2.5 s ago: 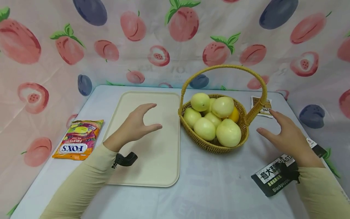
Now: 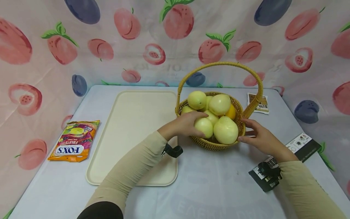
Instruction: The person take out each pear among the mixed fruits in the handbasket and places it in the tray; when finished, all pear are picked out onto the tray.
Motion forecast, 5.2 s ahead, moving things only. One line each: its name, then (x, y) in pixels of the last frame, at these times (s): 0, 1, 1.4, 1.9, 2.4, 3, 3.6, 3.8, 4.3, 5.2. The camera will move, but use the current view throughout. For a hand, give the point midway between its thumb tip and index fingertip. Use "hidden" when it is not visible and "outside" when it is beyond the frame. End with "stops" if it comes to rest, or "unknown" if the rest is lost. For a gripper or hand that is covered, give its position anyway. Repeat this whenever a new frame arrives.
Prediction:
pale yellow pear: (203, 128) (197, 121) (197, 122) (198, 121) (197, 120) (196, 120) (195, 119) (193, 119) (183, 120) (163, 115)
left hand: (207, 125) (201, 118) (201, 119) (201, 119) (200, 119) (200, 119) (197, 118) (194, 117) (185, 118) (165, 114)

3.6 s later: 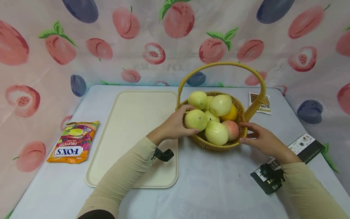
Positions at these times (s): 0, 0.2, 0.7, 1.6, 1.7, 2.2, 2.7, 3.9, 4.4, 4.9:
pale yellow pear: (196, 120) (193, 120) (184, 121) (163, 116) (159, 116) (141, 118) (127, 112) (124, 100) (124, 98) (122, 96)
left hand: (197, 119) (195, 118) (185, 119) (165, 115) (161, 115) (143, 116) (130, 109) (125, 96) (124, 94) (122, 92)

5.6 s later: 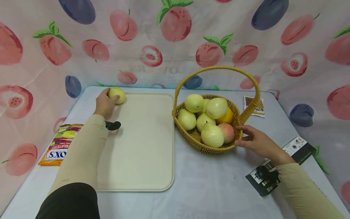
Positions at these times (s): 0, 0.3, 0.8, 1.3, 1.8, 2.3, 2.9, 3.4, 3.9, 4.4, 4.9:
left hand: (115, 91) (115, 90) (116, 90) (116, 90) (119, 90) (132, 97) (159, 116) (187, 123) (202, 123) (211, 125) (216, 126)

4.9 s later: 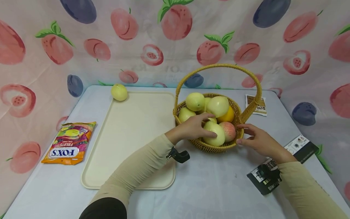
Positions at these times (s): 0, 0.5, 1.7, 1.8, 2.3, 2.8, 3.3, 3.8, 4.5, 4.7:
pale yellow pear: (214, 134) (213, 134) (213, 133) (211, 131) (195, 126) (174, 121) (152, 109) (146, 102) (144, 95) (145, 96)
left hand: (217, 125) (217, 126) (218, 128) (216, 126) (199, 121) (176, 116) (154, 104) (149, 96) (146, 89) (147, 90)

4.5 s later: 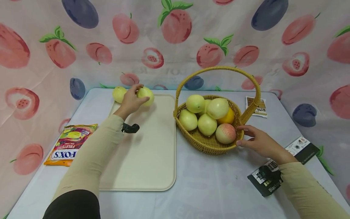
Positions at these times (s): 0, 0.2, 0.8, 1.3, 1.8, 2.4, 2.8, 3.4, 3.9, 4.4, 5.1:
left hand: (147, 91) (148, 93) (151, 93) (151, 92) (150, 91) (150, 90) (150, 89) (147, 95) (152, 103) (164, 112) (181, 121)

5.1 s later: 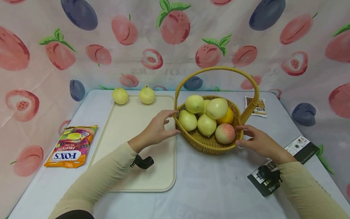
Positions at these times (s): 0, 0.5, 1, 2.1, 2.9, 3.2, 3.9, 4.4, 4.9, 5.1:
pale yellow pear: (217, 108) (217, 108) (217, 108) (220, 108) (228, 115) (227, 116) (227, 115) (225, 115) (213, 119) (205, 121)
left hand: (180, 122) (193, 122) (214, 117) (226, 106) (231, 112) (231, 114) (230, 113) (229, 112) (217, 116) (211, 117)

